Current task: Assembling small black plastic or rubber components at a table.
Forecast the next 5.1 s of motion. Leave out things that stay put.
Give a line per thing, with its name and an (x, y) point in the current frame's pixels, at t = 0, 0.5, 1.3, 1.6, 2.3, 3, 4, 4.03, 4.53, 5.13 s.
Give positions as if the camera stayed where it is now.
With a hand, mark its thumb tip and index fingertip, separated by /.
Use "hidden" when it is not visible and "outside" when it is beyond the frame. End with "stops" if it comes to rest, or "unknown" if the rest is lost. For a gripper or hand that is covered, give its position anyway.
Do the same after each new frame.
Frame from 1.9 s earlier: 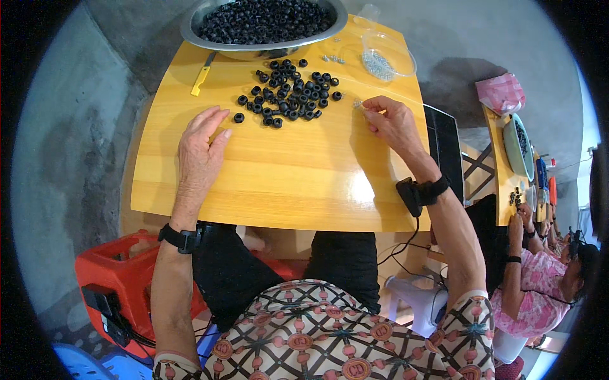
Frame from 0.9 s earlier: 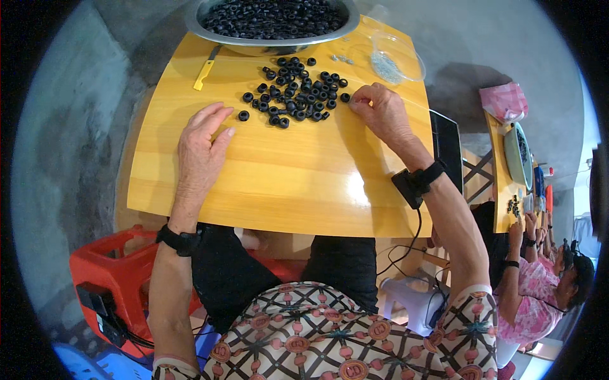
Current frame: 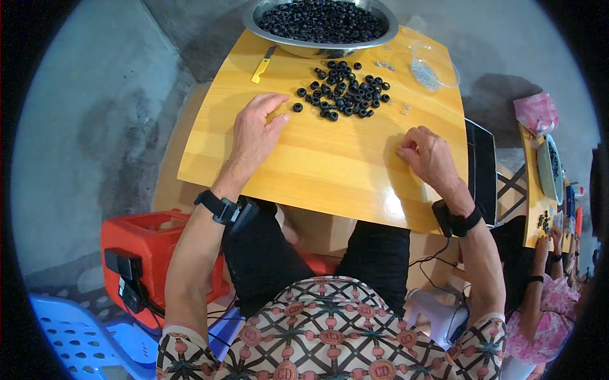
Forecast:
black round plastic shell: (298, 107) (298, 108) (382, 213) (359, 162) (352, 184) (359, 198) (336, 164) (336, 164) (333, 157) (341, 167)
small metal spring: hidden hidden hidden (397, 167) (362, 188) hidden (341, 165) (341, 164) (339, 158) (346, 168)
small black plastic plunger: hidden hidden hidden hidden hidden hidden hidden hidden (376, 113) (387, 175)
left hand: (284, 117)/(284, 99) (296, 114)/(302, 101) (370, 211)/(383, 201) (349, 160)/(361, 149) (343, 179)/(357, 174) (352, 195)/(365, 186) (322, 162)/(338, 157) (322, 161)/(338, 156) (321, 156)/(338, 148) (328, 163)/(345, 158)
right hand: (404, 151)/(411, 147) (399, 148)/(403, 143) (409, 167)/(410, 165) (402, 173)/(403, 173) (366, 196)/(373, 188) (359, 204)/(370, 193) (382, 126)/(380, 120) (383, 122)/(381, 114) (378, 116)/(378, 114) (385, 179)/(394, 177)

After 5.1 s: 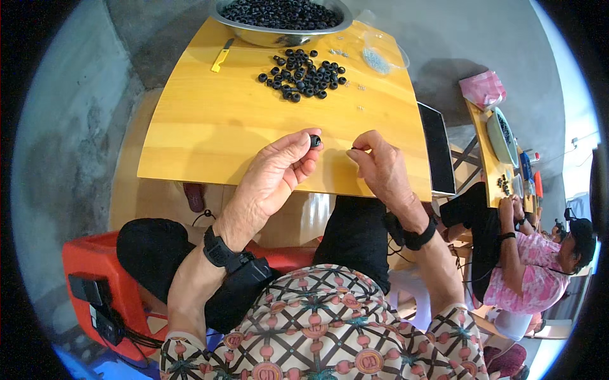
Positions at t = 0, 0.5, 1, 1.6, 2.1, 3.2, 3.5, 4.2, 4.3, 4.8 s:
black round plastic shell: (314, 141) (333, 158) (340, 166) (346, 174) (347, 182) (340, 195) (340, 196) hidden hidden hidden
small metal spring: (317, 142) (336, 160) (343, 168) hidden hidden hidden hidden hidden hidden hidden
small black plastic plunger: (354, 149) (355, 171) (350, 176) (351, 183) (352, 189) (342, 197) (342, 198) hidden hidden hidden
left hand: (300, 138)/(314, 134) (319, 153)/(333, 148) (327, 160)/(341, 152) (339, 173)/(349, 165) (339, 179)/(346, 168) (337, 188)/(342, 189) (338, 192)/(335, 201) (354, 222)/(342, 239) (357, 222)/(345, 241) (358, 235)/(350, 247)
right hand: (353, 154)/(360, 150) (349, 180)/(361, 168) (343, 187)/(357, 173) (341, 193)/(357, 169) (341, 199)/(354, 171) (336, 204)/(345, 186) (336, 206)/(344, 192) (347, 232)/(356, 216) (349, 233)/(359, 217) (347, 248)/(359, 230)

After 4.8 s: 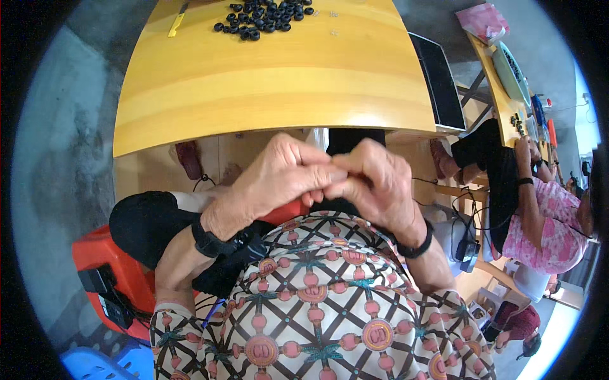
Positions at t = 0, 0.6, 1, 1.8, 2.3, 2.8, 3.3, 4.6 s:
black round plastic shell: hidden hidden hidden hidden (337, 189) (344, 181) (341, 169) (342, 161)
small black plastic plunger: hidden hidden hidden hidden (339, 195) (341, 184) (342, 172) (344, 163)
left hand: (339, 174)/(333, 190) (330, 175)/(325, 193) (341, 190)/(338, 208) (344, 220)/(335, 238) (334, 181)/(332, 199) (342, 176)/(336, 190) (336, 160)/(335, 174) (337, 153)/(334, 178)
right hand: (329, 191)/(340, 168) (321, 197)/(331, 169) (331, 214)/(341, 185) (334, 240)/(341, 217) (338, 206)/(340, 172) (343, 190)/(345, 171) (337, 184)/(344, 156) (338, 176)/(345, 152)

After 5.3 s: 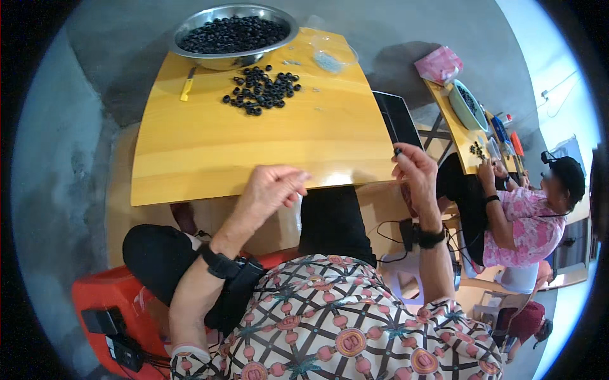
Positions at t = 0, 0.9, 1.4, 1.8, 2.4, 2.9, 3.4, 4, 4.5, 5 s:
black round plastic shell: (257, 112) (256, 111) (262, 124) (269, 129) (282, 147) (299, 163) (304, 171) (300, 168) (290, 166) (273, 157)
small metal spring: (318, 109) (318, 109) (314, 121) (311, 133) (304, 155) (306, 163) (303, 166) (300, 170) (292, 168) (274, 158)
left hand: (306, 174)/(311, 179) (264, 118)/(265, 106) (265, 129)/(264, 119) (271, 136)/(273, 129) (283, 156)/(283, 141) (301, 173)/(301, 157) (301, 176)/(307, 165) (285, 168)/(297, 163) (279, 166)/(290, 159) (262, 158)/(274, 150)
right hand: (400, 159)/(396, 150) (365, 126)/(361, 118) (324, 117)/(327, 115) (330, 154)/(331, 156) (309, 158)/(312, 153) (305, 173)/(310, 164) (305, 179)/(314, 166) (306, 180)/(306, 163) (312, 148)/(309, 141) (309, 107)/(306, 101)

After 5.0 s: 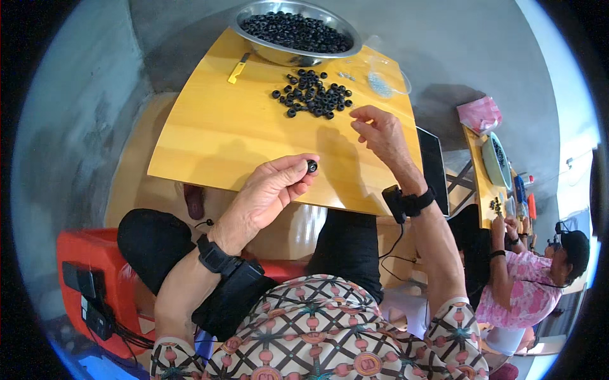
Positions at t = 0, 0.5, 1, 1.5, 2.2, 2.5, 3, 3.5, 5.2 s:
black round plastic shell: (311, 166) (310, 164) (306, 160) (314, 168) (319, 167) (321, 167) (328, 173) (335, 183) (336, 194)
small metal spring: (313, 167) (312, 165) (308, 162) (317, 169) (322, 168) (324, 167) (331, 174) hidden hidden
small black plastic plunger: hidden (307, 109) (327, 135) (343, 183) (351, 181) (350, 185) (341, 184) (341, 187) (338, 199)
right hand: (355, 125)/(353, 117) (312, 111)/(310, 105) (328, 139)/(329, 136) (343, 188)/(339, 171) (357, 181)/(351, 172) (355, 187)/(352, 181) (344, 189)/(347, 179) (338, 195)/(346, 184) (336, 205)/(348, 202)

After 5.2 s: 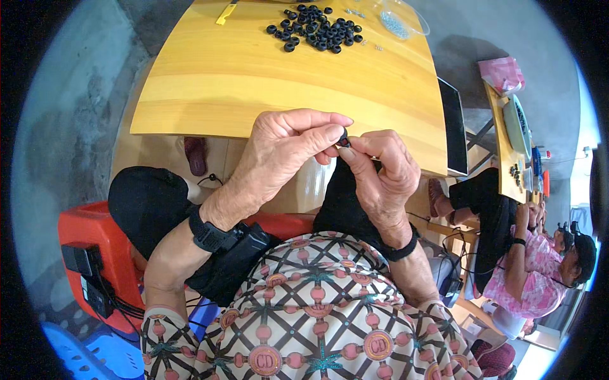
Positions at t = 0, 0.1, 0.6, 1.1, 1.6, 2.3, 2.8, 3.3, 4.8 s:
black round plastic shell: (343, 137) (343, 141) (342, 153) (337, 146) (339, 150) (341, 155) (343, 158) (379, 248) hidden
small black plastic plunger: (345, 143) (347, 146) (345, 156) (339, 150) (341, 152) hidden hidden hidden hidden
left hand: (336, 128)/(347, 126) (338, 131)/(348, 128) (341, 141)/(346, 120) (336, 134)/(337, 123) (337, 142)/(338, 145) (336, 145)/(336, 165) (337, 150)/(336, 169) (372, 241)/(372, 248) (379, 349)/(352, 342)
right hand: (344, 150)/(358, 146) (344, 150)/(358, 146) (343, 159)/(346, 133) (340, 154)/(341, 128) (341, 157)/(343, 131) (340, 164)/(344, 142) (337, 165)/(342, 146) (363, 261)/(375, 222) (389, 343)/(375, 338)

